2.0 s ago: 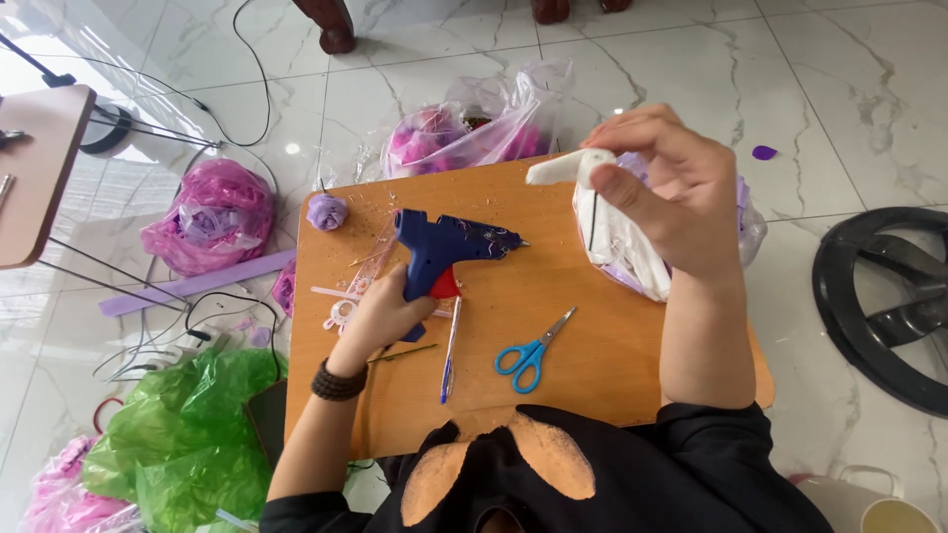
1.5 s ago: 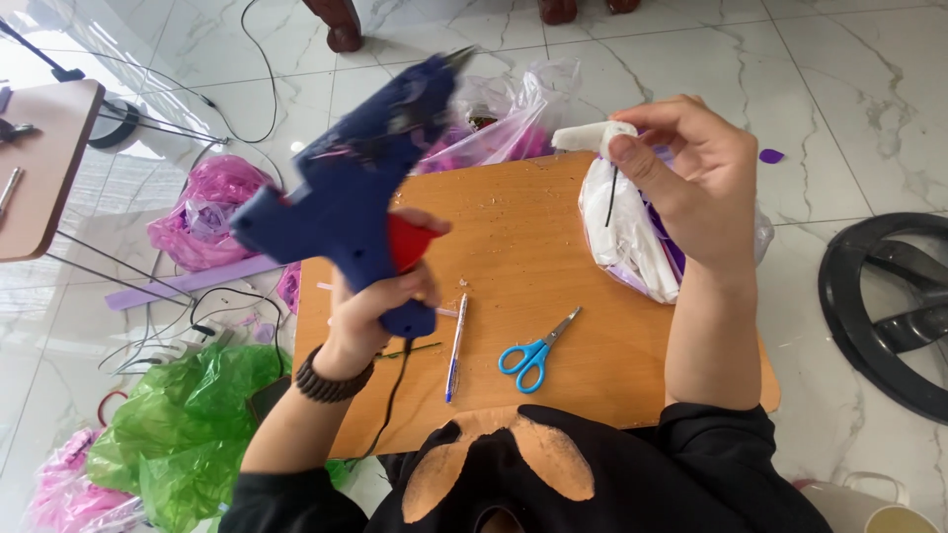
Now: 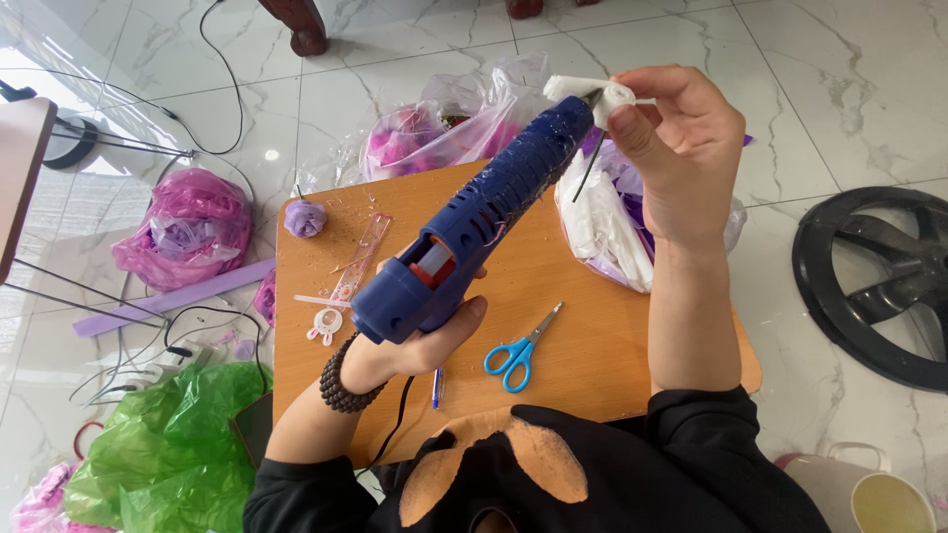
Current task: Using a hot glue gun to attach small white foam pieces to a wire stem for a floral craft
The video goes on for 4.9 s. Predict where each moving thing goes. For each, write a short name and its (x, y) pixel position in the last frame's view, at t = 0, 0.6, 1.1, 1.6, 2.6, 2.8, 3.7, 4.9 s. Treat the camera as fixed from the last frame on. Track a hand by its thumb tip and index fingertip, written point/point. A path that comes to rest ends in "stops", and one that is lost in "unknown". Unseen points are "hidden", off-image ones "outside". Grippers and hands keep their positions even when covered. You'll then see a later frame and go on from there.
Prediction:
blue hot glue gun: (471, 230) (478, 231) (478, 227) (470, 220) (472, 222) (468, 220) (469, 222) (450, 214)
left hand: (479, 299)/(480, 270) (482, 301)/(483, 272) (483, 297)/(482, 270) (480, 296)/(479, 269) (474, 297)/(477, 272) (475, 298)/(478, 273) (472, 290)/(457, 276) (463, 294)/(462, 271)
right hand: (613, 109)/(623, 86) (627, 102)/(632, 81) (616, 104)/(622, 84) (613, 104)/(621, 87) (620, 100)/(623, 86) (623, 101)/(625, 85) (633, 90)/(638, 73) (609, 104)/(607, 90)

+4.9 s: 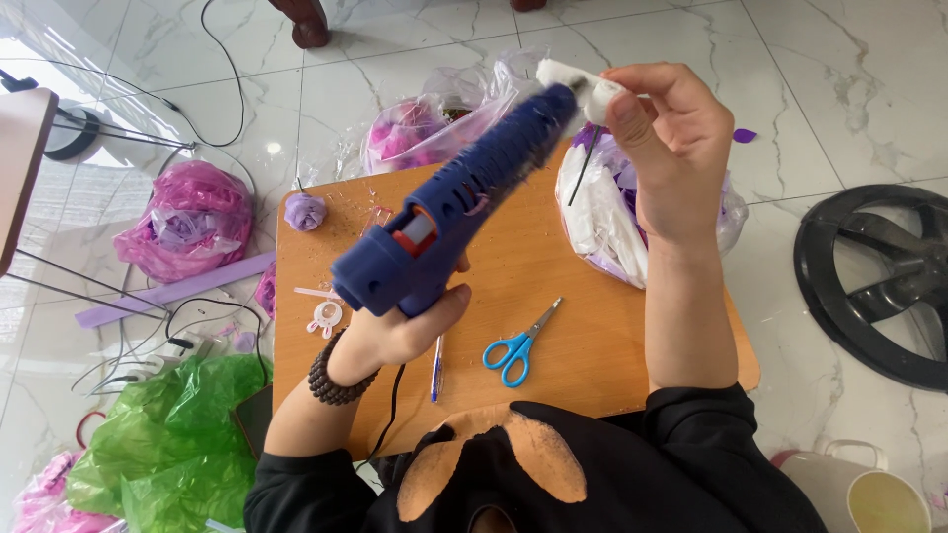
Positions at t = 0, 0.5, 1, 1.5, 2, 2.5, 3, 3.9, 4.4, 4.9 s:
blue hot glue gun: (449, 207) (371, 154) (437, 241) (423, 251) stops
white foam roll on a wire stem: (594, 96) (597, 97) (538, 145) (504, 182) (491, 204) (477, 208) (477, 195) (486, 222) (485, 219) (489, 188)
left hand: (462, 288)/(461, 265) (423, 233)/(419, 222) (429, 253)/(432, 261) (475, 232)/(458, 215) (466, 229)/(453, 224) (440, 211)/(432, 217) (457, 211)/(453, 224) (463, 237)/(462, 241) (458, 238)/(462, 242) (472, 221)/(463, 190)
right hand: (611, 97)/(609, 83) (616, 93)/(612, 81) (558, 140)/(551, 124) (530, 169)/(513, 160) (513, 192)/(500, 180) (493, 202)/(481, 183) (493, 190)/(485, 171) (484, 233)/(471, 191) (482, 232)/(476, 194) (482, 194)/(495, 171)

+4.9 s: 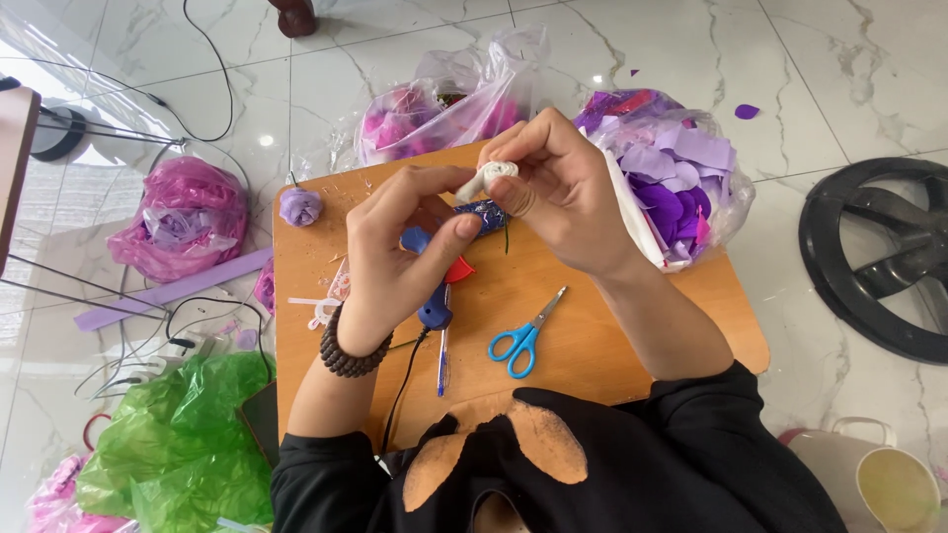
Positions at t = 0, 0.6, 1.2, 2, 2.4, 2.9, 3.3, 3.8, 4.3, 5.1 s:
blue hot glue gun: (444, 237) (444, 237) (374, 195) (378, 225) (378, 223) (377, 230) (375, 231) (380, 233) (375, 235) (382, 239)
white foam roll on a wire stem: (495, 176) (532, 128) (554, 99) (492, 137) (490, 139) (491, 130) (487, 141) (490, 132) (498, 123) (482, 137)
left hand: (478, 213)/(467, 179) (438, 194)/(400, 214) (390, 252)/(409, 236) (404, 301)/(424, 257) (405, 297)/(424, 255) (413, 299)/(427, 258) (415, 298)/(426, 256) (420, 300)/(428, 259) stops
right hand: (488, 183)/(500, 159) (525, 141)/(548, 85) (554, 117)/(565, 82) (492, 149)/(503, 124) (489, 153)/(500, 129) (493, 142)/(506, 120) (485, 157)/(498, 132) (490, 141)/(507, 122) (503, 129)/(521, 115) (482, 139)/(501, 132)

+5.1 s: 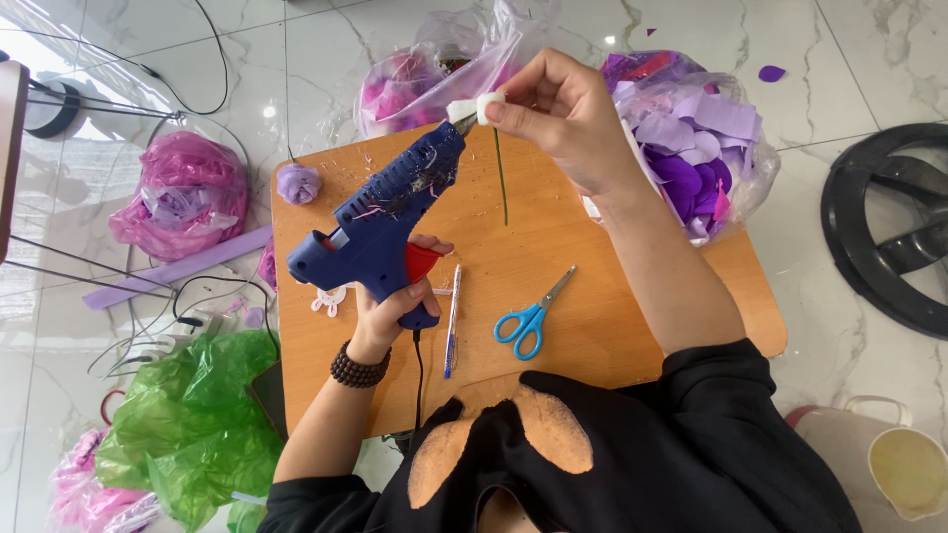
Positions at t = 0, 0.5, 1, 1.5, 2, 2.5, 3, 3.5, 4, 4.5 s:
blue hot glue gun: (379, 221) (407, 199) (421, 224) (418, 242) stops
white foam roll on a wire stem: (484, 108) (510, 86) (515, 122) (504, 152) (494, 162) (488, 167) (494, 174) (502, 181) (503, 189) (510, 180)
left hand: (422, 287)/(430, 243) (430, 256)/(442, 239) (423, 252)/(397, 275) (472, 180)/(476, 158) (458, 193)/(464, 172) (456, 194)/(466, 171) (470, 193)/(480, 163) (476, 243)/(482, 157) (491, 266)/(494, 161) (486, 286)/(495, 157)
right hand: (484, 111)/(505, 103) (515, 93)/(539, 70) (525, 135)/(541, 82) (513, 168)/(533, 119) (506, 180)/(547, 154) (488, 190)/(532, 126) (480, 193)/(477, 136) (487, 200)/(502, 148) (493, 204)/(512, 159) (489, 207)/(513, 131)

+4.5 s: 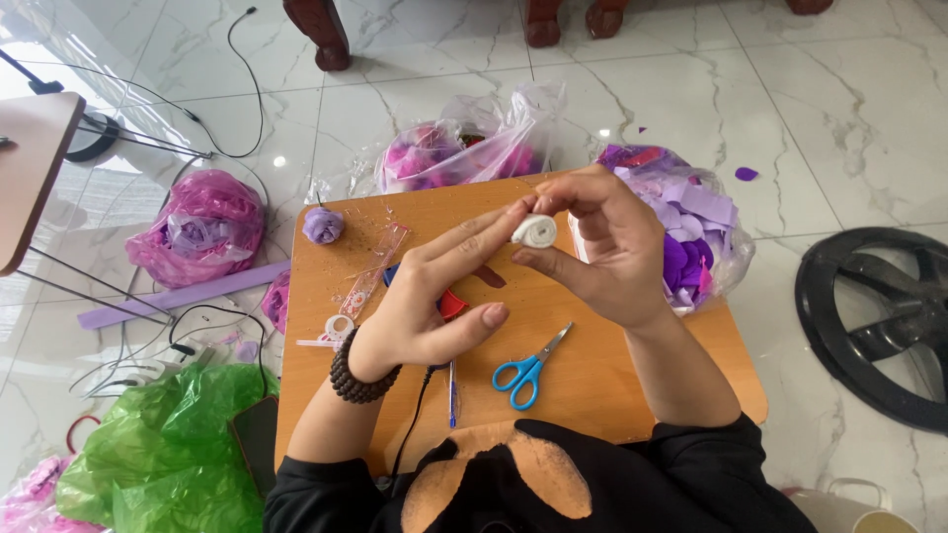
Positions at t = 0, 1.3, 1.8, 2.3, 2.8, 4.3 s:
blue hot glue gun: (428, 289) (431, 277) (353, 226) (349, 253) (349, 251) (393, 273)
white foam roll on a wire stem: (536, 231) (526, 190) (555, 163) (425, 255) (415, 274) (496, 181)
left hand: (511, 315)/(527, 211) (454, 319)/(412, 302) (396, 283)/(376, 260) (392, 285)/(385, 263) (411, 277)/(394, 268) (437, 313)/(432, 297)
right hand: (514, 253)/(541, 193) (515, 209)/(534, 164) (551, 168)/(559, 140) (428, 257)/(433, 239) (411, 280)/(415, 264) (499, 176)/(511, 167)

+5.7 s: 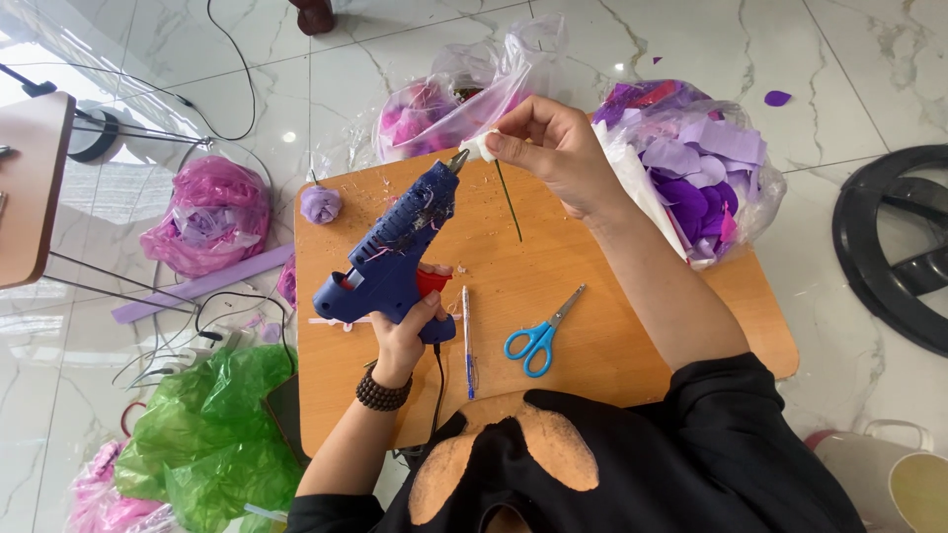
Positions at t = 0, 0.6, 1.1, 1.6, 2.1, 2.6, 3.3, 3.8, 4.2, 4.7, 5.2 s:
blue hot glue gun: (390, 259) (390, 262) (395, 259) (393, 257) (395, 259) (398, 257) (396, 258) (423, 241) (450, 233) (439, 249) (439, 249)
white foam roll on a wire stem: (483, 145) (488, 144) (490, 144) (483, 151) (482, 150) (486, 141) (488, 139) (532, 121) (534, 150) (546, 199) (551, 204)
left hand: (435, 293)/(433, 277) (435, 291)/(434, 276) (440, 294)/(439, 275) (438, 294)/(440, 281) (442, 297)/(446, 281) (441, 296)/(445, 275) (440, 297)/(443, 281) (446, 256)/(442, 274) (453, 241)/(456, 248) outside outside
right hand: (487, 142)/(500, 138) (488, 144)/(502, 137) (494, 139)/(506, 135) (482, 148)/(499, 145) (480, 147)/(495, 145) (490, 137)/(501, 134) (497, 134)/(506, 126) (547, 113)/(547, 100) (547, 144)/(542, 122) (563, 196)/(552, 171) (572, 199)/(558, 180)

